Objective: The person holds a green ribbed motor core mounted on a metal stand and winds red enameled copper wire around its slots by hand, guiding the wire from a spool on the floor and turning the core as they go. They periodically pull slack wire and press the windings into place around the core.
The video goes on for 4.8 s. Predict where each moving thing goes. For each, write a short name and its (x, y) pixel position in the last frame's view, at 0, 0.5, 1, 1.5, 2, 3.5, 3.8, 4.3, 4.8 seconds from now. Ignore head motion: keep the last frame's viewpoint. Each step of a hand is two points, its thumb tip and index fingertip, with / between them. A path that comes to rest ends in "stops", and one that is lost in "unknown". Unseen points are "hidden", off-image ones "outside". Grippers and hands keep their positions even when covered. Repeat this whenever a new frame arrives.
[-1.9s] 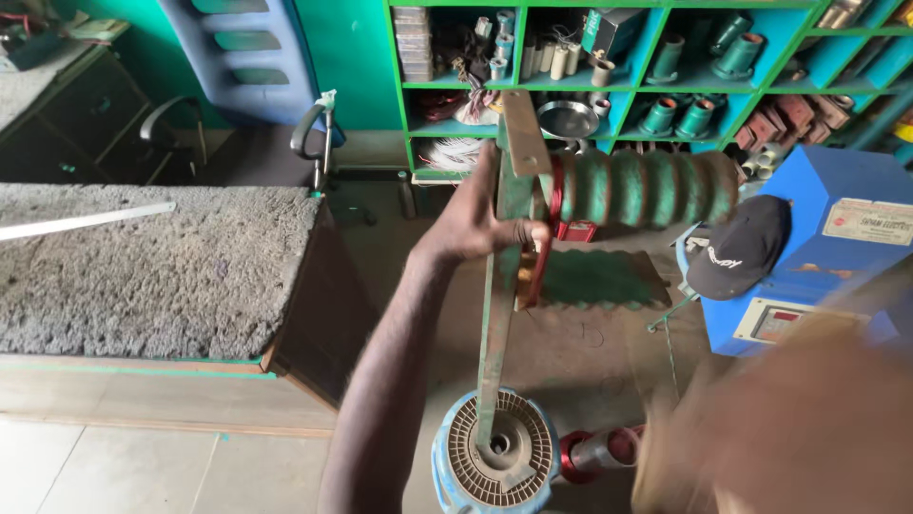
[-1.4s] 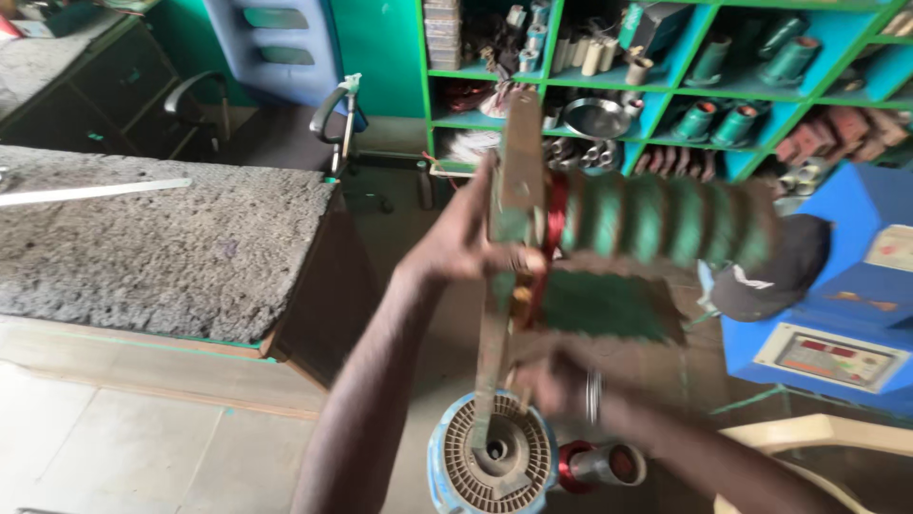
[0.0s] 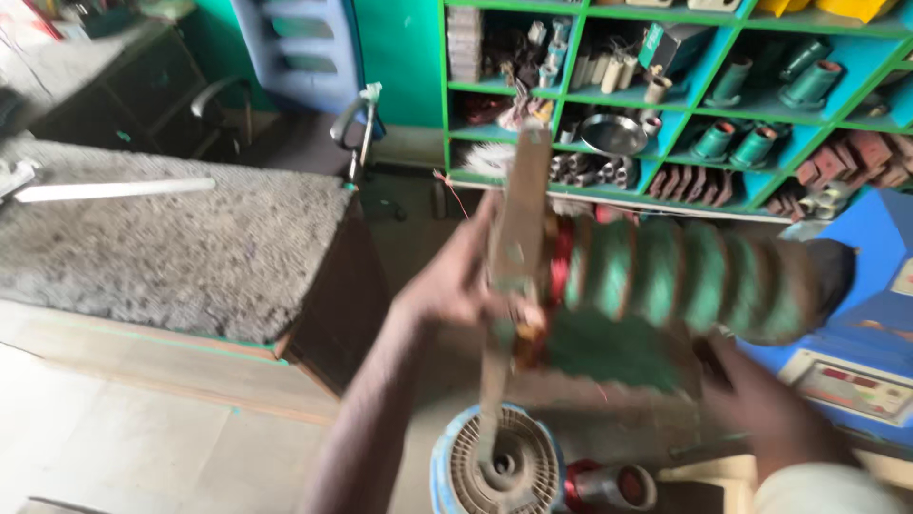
green ribbed winding form on metal stand: (649, 271) (678, 262) (648, 229) (694, 341) (688, 282) (681, 387) stops
red enameled copper wire: (559, 278) (586, 266) (550, 230) (578, 312) (595, 287) (523, 280) (526, 272) (507, 258) (546, 291)
small tan wire guide stick: hidden (818, 31) (534, 466) (589, 414) (707, 301) (537, 282) (537, 276) hidden hidden
left hand: (537, 321)/(530, 191) (571, 289)/(544, 159) (544, 263)/(534, 151) (550, 361)/(553, 219) (573, 307)/(556, 168) (478, 329)/(474, 319) (422, 374)/(416, 371) (529, 439)/(495, 365) (521, 345)/(543, 368)
right hand: (542, 284)/(532, 263) (690, 165)/(693, 118) (553, 467)/(548, 445) (563, 218)/(563, 208) (729, 291)/(699, 261) (539, 271)/(543, 269) (547, 267)/(553, 269) (531, 271)/(536, 267) (526, 275)/(531, 221)

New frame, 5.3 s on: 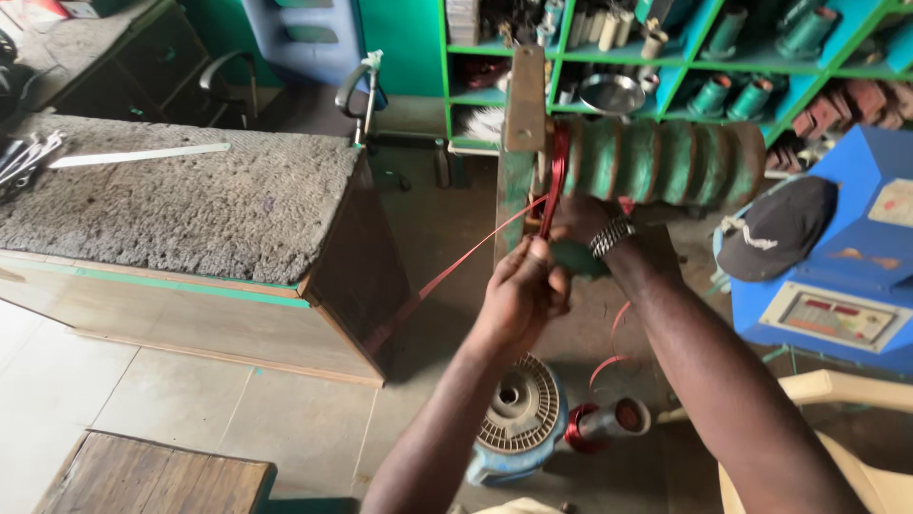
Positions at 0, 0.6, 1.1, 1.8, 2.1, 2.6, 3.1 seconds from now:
green ribbed winding form on metal stand: (632, 161) (613, 148) (634, 136) (665, 138) (648, 136) (674, 162) (641, 113)
red enameled copper wire: (553, 193) (515, 214) (529, 210) (563, 195) (524, 223) (552, 229) (559, 165)
small tan wire guide stick: hidden hidden hidden outside outside (627, 8) (693, 315)
left hand: (543, 249)/(559, 237) (526, 184)/(518, 136) (543, 180)/(545, 133) (572, 176)/(573, 124) (555, 181)/(586, 112) (571, 194)/(591, 127) (556, 159)/(543, 119)
right hand: (539, 220)/(536, 193) (512, 207)/(511, 216) (582, 221)/(574, 227) outside (545, 263)/(535, 239) (628, 28)/(629, 3) (708, 233)/(716, 202)

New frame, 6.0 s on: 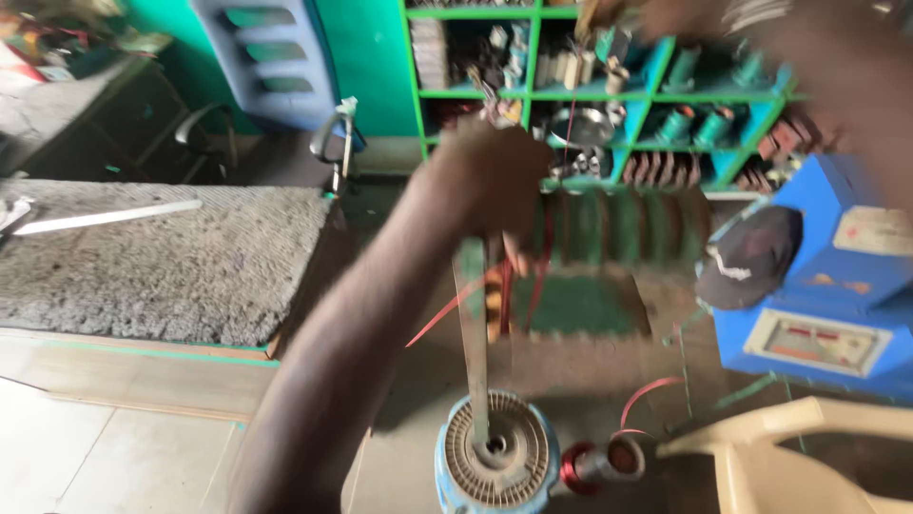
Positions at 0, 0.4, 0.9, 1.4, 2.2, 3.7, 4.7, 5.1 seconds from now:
green ribbed winding form on metal stand: (596, 228) (576, 192) (601, 230) (620, 256) (605, 232) (606, 205) (633, 249) (623, 219)
red enameled copper wire: (539, 278) (526, 240) (544, 265) (556, 277) (540, 266) (552, 236) (559, 276) (564, 248)
small tan wire guide stick: (588, 26) (559, 461) (514, 358) (514, 360) (514, 362) (628, 429) (638, 187) (641, 96)
left hand: (516, 258)/(520, 183) (504, 239)/(491, 195) (515, 262)/(532, 190) (525, 278)/(542, 192) (519, 262)/(524, 200) (527, 238)/(520, 193) (534, 276)/(557, 204) (538, 244)/(541, 187)
right hand: (593, 57)/(595, 31) (550, 468)/(540, 441) (512, 325)/(510, 309) (540, 122)/(541, 107) (527, 338)/(523, 326) (680, 420)/(659, 380) (550, 268)/(542, 255) (686, 128)/(676, 90)

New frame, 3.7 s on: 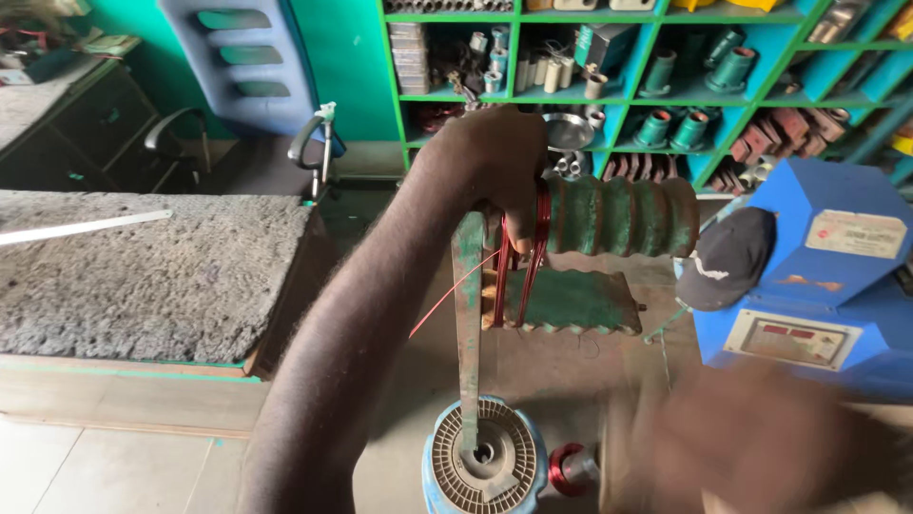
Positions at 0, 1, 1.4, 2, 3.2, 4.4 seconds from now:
green ribbed winding form on metal stand: (592, 217) (621, 262) (609, 231) (598, 221) (610, 220) (598, 234)
red enameled copper wire: (538, 250) (544, 284) (551, 261) (544, 255) (551, 253) (533, 265)
small tan wire guide stick: (621, 450) (624, 200) (626, 107) hidden hidden (515, 423)
left hand: (512, 252)/(504, 205) (521, 291)/(542, 216) (524, 258)/(526, 199) (517, 249)/(515, 199) (528, 250)/(524, 203) (516, 254)/(521, 208)
right hand: (672, 438)/(650, 398) (535, 276)/(526, 263) (671, 140)/(661, 102) (678, 304)/(676, 263) (623, 482)/(598, 474) (520, 404)/(516, 396)

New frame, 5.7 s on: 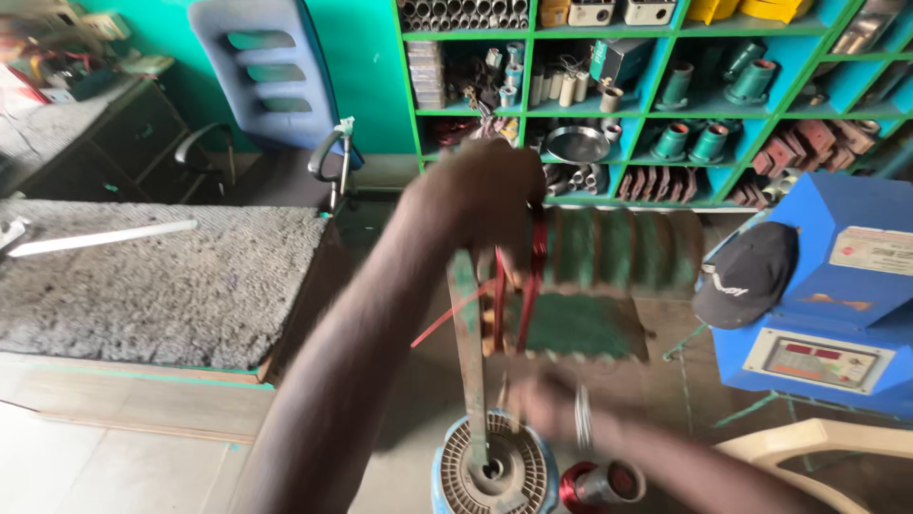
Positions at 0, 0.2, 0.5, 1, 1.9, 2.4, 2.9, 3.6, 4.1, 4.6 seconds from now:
green ribbed winding form on metal stand: (596, 250) (589, 214) (612, 272) (602, 242) (604, 285) (597, 239) (592, 220) (600, 248) (632, 313) (596, 271)
red enameled copper wire: (535, 276) (535, 252) (551, 290) (551, 273) (550, 297) (544, 271) (536, 255) (552, 286) (544, 309) (541, 330)
small tan wire guide stick: (509, 404) (520, 384) (541, 343) (604, 220) (605, 140) (606, 94) (626, 146) (657, 228) (678, 362) outside
left hand: (513, 283)/(522, 219) (511, 249)/(508, 210) (520, 295)/(525, 227) (529, 272)/(529, 211) (511, 308)/(526, 231) (525, 269)/(520, 212) (521, 250)/(526, 212) (524, 284)/(516, 229) (542, 335)/(557, 267) (521, 300)/(544, 230)
right hand: (524, 399)/(521, 388) (638, 493)/(615, 461) (556, 180)/(552, 170) (677, 212)/(669, 183) (531, 211)/(531, 197) (669, 147)/(633, 126) (625, 482)/(594, 471) (771, 235)/(710, 190) (572, 330)/(568, 325) outside/(741, 505)

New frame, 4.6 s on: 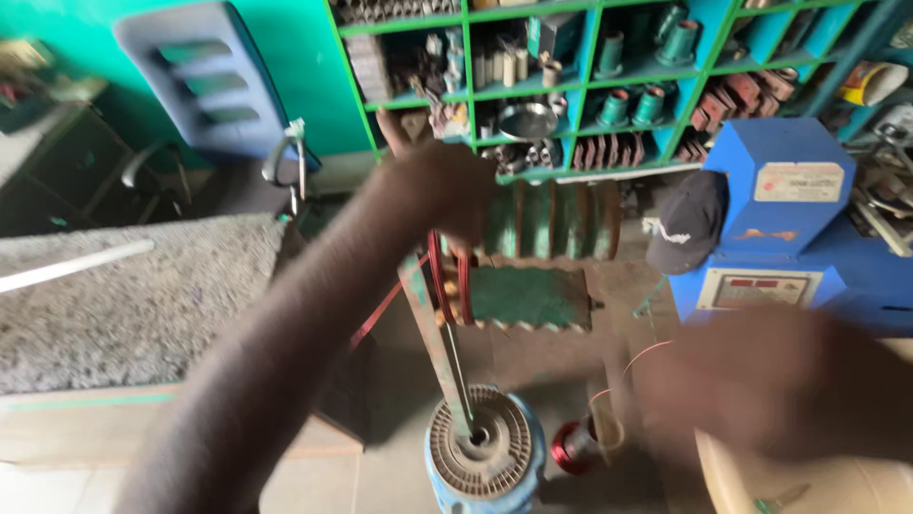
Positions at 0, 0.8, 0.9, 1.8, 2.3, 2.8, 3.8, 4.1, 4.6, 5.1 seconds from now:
green ribbed winding form on metal stand: (521, 221) (512, 188) (517, 195) (535, 214) (524, 200) (515, 179) (489, 176) (524, 239) (492, 184) (477, 168)
red enameled copper wire: (464, 271) (461, 288) (468, 292) (493, 326) (391, 293) (476, 274) (481, 261) (500, 301) (479, 254) (469, 231)
small tan wire guide stick: (611, 407) (570, 437) (530, 174) (509, 74) (501, 33) (565, 164) (499, 403) (495, 84) (546, 299) (542, 468)
left hand: (456, 256)/(472, 191) (476, 192)/(475, 168) (481, 201)/(480, 169) (505, 222)/(506, 166) (497, 197)/(491, 151) (491, 178)/(481, 123) (469, 185)/(463, 149) (496, 235)/(489, 195) (475, 185)/(470, 146) (459, 176)/(456, 144)
right hand: (664, 402)/(635, 385) (611, 406)/(595, 392) (578, 172)/(567, 155) (525, 202)/(519, 185) (526, 72)/(520, 55) (606, 158)/(608, 135) (527, 420)/(521, 406) (510, 129)/(506, 111) (590, 264)/(587, 249) (566, 462)/(555, 449)

